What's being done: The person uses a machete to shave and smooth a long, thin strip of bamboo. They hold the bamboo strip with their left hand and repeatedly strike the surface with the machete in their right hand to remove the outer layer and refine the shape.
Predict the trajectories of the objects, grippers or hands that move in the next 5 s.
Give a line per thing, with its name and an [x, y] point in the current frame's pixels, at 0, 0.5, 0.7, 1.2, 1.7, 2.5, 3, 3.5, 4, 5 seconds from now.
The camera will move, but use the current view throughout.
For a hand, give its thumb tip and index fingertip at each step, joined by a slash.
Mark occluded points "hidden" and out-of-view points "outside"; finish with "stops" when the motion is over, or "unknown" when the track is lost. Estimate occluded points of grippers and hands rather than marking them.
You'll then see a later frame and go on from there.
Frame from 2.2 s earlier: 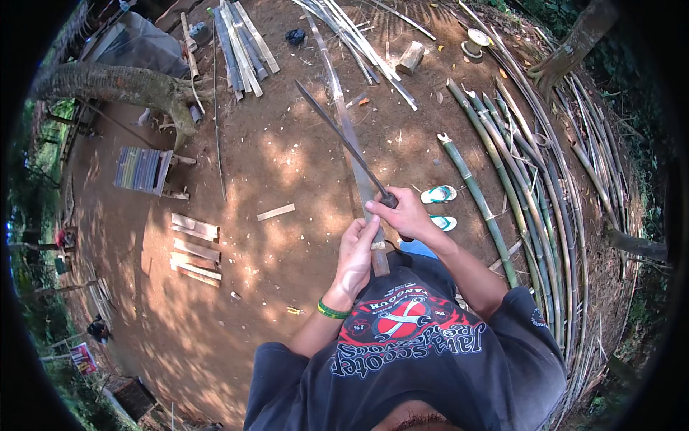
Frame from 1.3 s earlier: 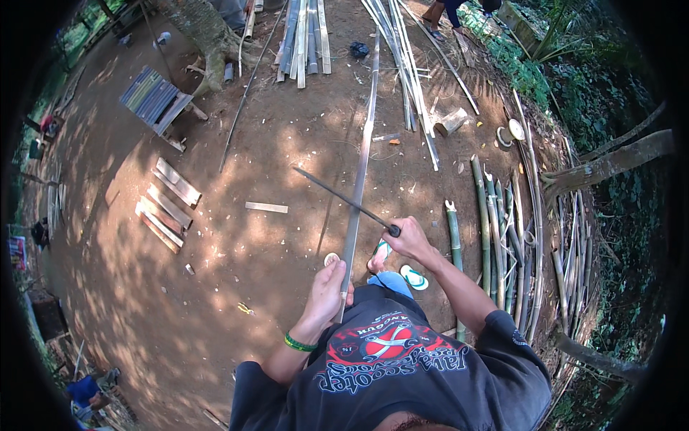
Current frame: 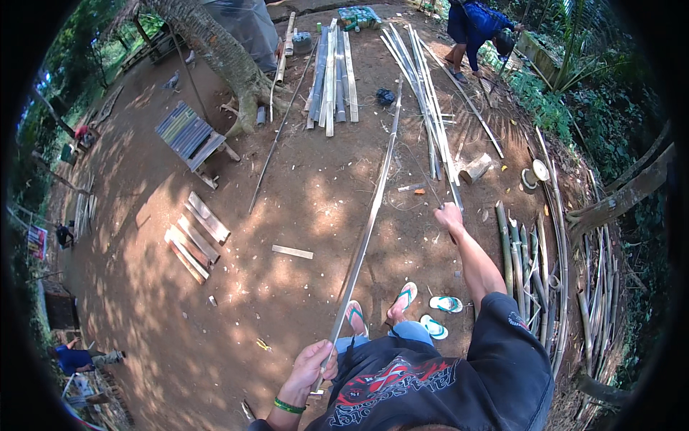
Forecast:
machete: [435, 195] [374, 201] [362, 194] [309, 217] [331, 208] [370, 190] [327, 215] [371, 200] [345, 259] [378, 171]
long thin bamboo strip: [374, 213] [364, 221] [347, 213] [295, 246] [314, 260] [373, 218] [386, 210] [410, 186] [434, 205] [431, 194]
left hand: [327, 343]/[331, 357] [306, 339]/[312, 339] [316, 327]/[294, 302] [220, 322]/[264, 311] [209, 373]/[259, 361] [247, 414]/[284, 392] [275, 418]/[310, 395] outside/[358, 410] outside/[407, 411] [402, 387]/[387, 367]
right hand: [434, 211]/[439, 215] [354, 224]/[360, 232] [335, 217]/[341, 228] [342, 271]/[360, 274] [362, 261]/[371, 263] [405, 236]/[410, 237] [392, 234]/[398, 234] [415, 209]/[418, 210] [423, 252]/[433, 250] [414, 224]/[421, 227]

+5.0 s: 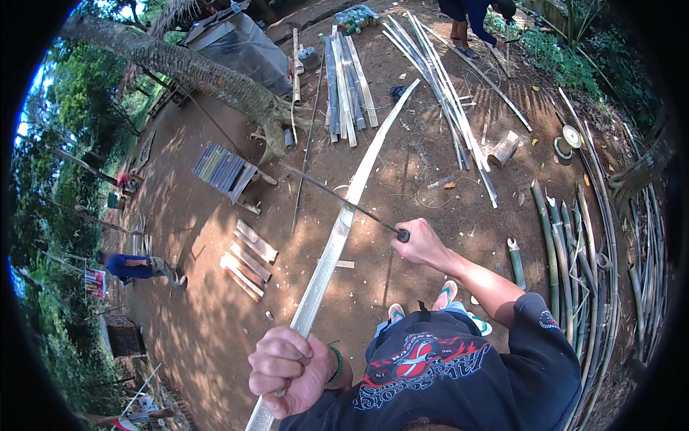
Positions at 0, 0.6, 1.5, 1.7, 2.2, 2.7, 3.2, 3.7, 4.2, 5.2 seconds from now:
machete: [348, 203] [339, 218] [377, 170] [379, 159] [366, 149] [320, 179] [304, 236] [352, 173] [319, 214] [397, 147]
long thin bamboo strip: [333, 250] [341, 226] [360, 194] [346, 184] [301, 179] [315, 173] [330, 167] [331, 180] [330, 165] [330, 157]
left hand: [262, 399]/[284, 387] [268, 371]/[290, 362] [277, 369]/[293, 358] [260, 355]/[280, 347] [197, 331]/[225, 318] [239, 286]/[273, 273] [268, 269]/[290, 277] [278, 273]/[296, 281] [269, 277]/[286, 283] [264, 260]/[283, 269]
right hand: [392, 248]/[402, 248] [404, 232]/[411, 231] [419, 202]/[427, 202] [415, 193]/[422, 194] [394, 183]/[402, 185] [375, 211]/[387, 212] [387, 229]/[398, 226] [395, 214]/[405, 215] [387, 219]/[400, 217] [426, 166]/[432, 166]

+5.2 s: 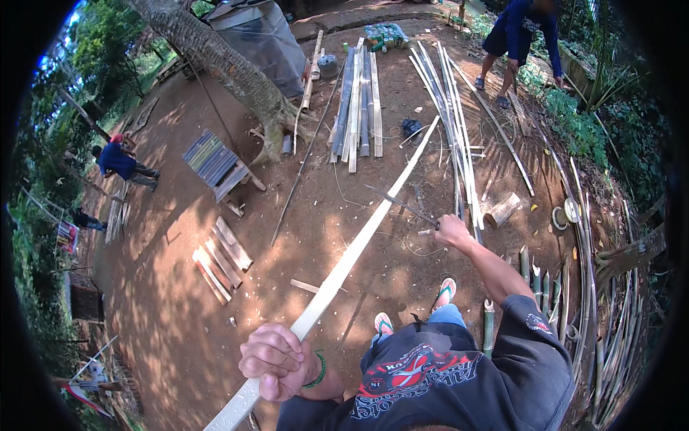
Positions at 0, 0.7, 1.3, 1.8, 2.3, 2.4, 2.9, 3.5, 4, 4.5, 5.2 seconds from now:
machete: [407, 207] [395, 197] [383, 208] [375, 220] [404, 202] [395, 207] [386, 211] [346, 238] [345, 235] [410, 207] [379, 249]
long thin bamboo strip: [349, 259] [309, 307] [315, 321] [309, 314] [355, 279] [360, 276] [344, 263] [347, 251] [342, 248] [343, 241] [419, 263]
left hand: [266, 374]/[281, 372] [273, 390]/[280, 380] [297, 408]/[237, 347] [266, 376]/[307, 356] [285, 399]/[322, 364] [291, 396]/[327, 365] [258, 375]/[302, 359] [249, 348]/[296, 338] [241, 346]/[290, 337] [241, 346]/[287, 334] [363, 416]/[360, 361]
right hand: [432, 235]/[438, 235] [399, 223]/[401, 237] [372, 225]/[381, 232] [384, 262]/[393, 266] [422, 243]/[428, 247] [414, 249]/[420, 250] [408, 251]/[414, 253] [394, 273]/[400, 273] [394, 265]/[402, 265] [429, 251]/[436, 254] [441, 299]/[448, 298]

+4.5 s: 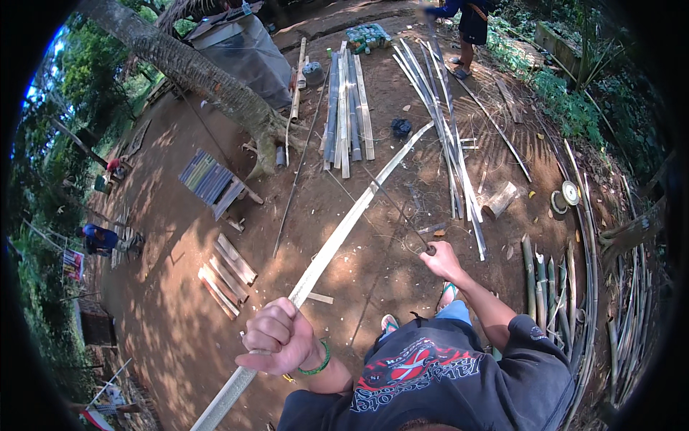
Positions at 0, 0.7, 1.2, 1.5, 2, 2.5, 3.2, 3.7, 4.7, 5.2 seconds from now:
machete: [401, 211] [367, 259] [397, 244] [381, 261] [421, 217] [433, 217] [412, 214] [445, 201] [392, 184] [362, 229]
long thin bamboo strip: [322, 259] [397, 276] [395, 280] [399, 279] [399, 272] [407, 254] [389, 244] [390, 247] [342, 246] [317, 264]
left hand: [232, 362]/[276, 349] [345, 426]/[342, 374] [339, 425]/[337, 371] [340, 428]/[337, 375] [331, 421]/[329, 371] [334, 415]/[323, 369] [312, 399]/[308, 355] [307, 403]/[313, 357] [241, 365]/[287, 347] [231, 352]/[278, 340]
right hand: [423, 254]/[431, 256] [432, 304]/[440, 303] [437, 300]/[446, 301] [433, 300]/[442, 301] [440, 274]/[447, 277] [440, 251]/[445, 251] [426, 255]/[435, 256] [446, 234]/[451, 241] [403, 195]/[408, 218] [382, 238]/[390, 259]

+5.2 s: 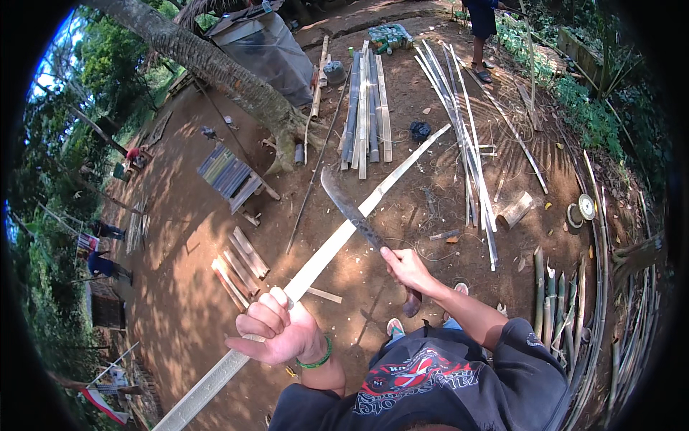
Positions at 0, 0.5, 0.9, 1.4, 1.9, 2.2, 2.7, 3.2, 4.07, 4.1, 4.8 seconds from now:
machete: [369, 234] [357, 250] [367, 235] [379, 228] [399, 210] [393, 218] [408, 230] [404, 213] [403, 218] [402, 218] [399, 227]
long thin bamboo strip: [312, 269] [291, 276] [289, 277] [289, 273] [288, 282] [299, 274] [312, 289] [304, 288] [300, 292] [299, 293] [289, 298]
left hand: [223, 343]/[269, 336] [214, 327]/[256, 325] [210, 329]/[256, 325] [209, 321]/[254, 312] [236, 327]/[256, 306] [247, 321]/[261, 301] [235, 355]/[254, 332] [227, 348]/[250, 334] [227, 346]/[256, 334] [227, 347]/[256, 335] [222, 340]/[255, 333]
right hand: [388, 245]/[396, 266] [377, 258]/[385, 278] [377, 251]/[381, 270] [385, 243]/[386, 262] [399, 220]/[395, 242] [393, 229]/[395, 249] [410, 239]/[416, 260] [405, 234]/[412, 252] [404, 235]/[413, 256] [400, 239]/[410, 259] [397, 239]/[406, 262]

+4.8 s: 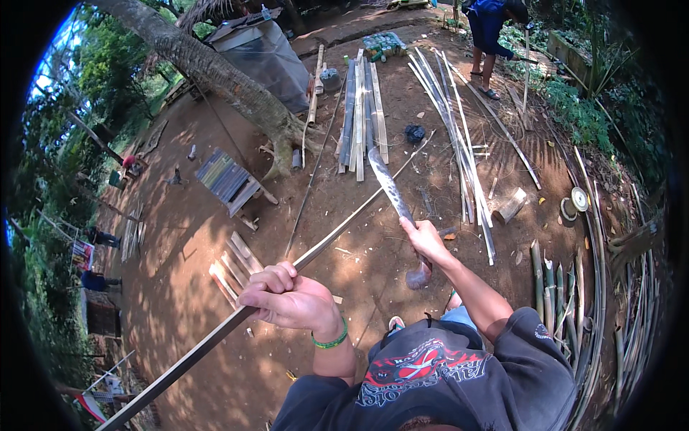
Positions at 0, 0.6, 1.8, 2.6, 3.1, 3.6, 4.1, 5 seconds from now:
machete: [401, 209] [340, 218] [354, 244] [398, 214] [410, 186] [365, 158] [283, 226] outside
long thin bamboo strip: [308, 255] [303, 257] [344, 243] [336, 223] [353, 200] [330, 231] [307, 358] outside
left hand: [238, 300]/[271, 296] [233, 300]/[260, 281] [294, 306]/[300, 315] [237, 291]/[277, 290] [221, 282]/[268, 280] [257, 310]/[255, 261] [303, 370]/[297, 344] [330, 408]/[341, 392]
right hand: [399, 220]/[409, 242] [382, 258]/[378, 243] [407, 265]/[405, 254] [408, 230]/[410, 227] [425, 205]/[428, 209] [391, 188]/[384, 186] [335, 215]/[311, 214] outside

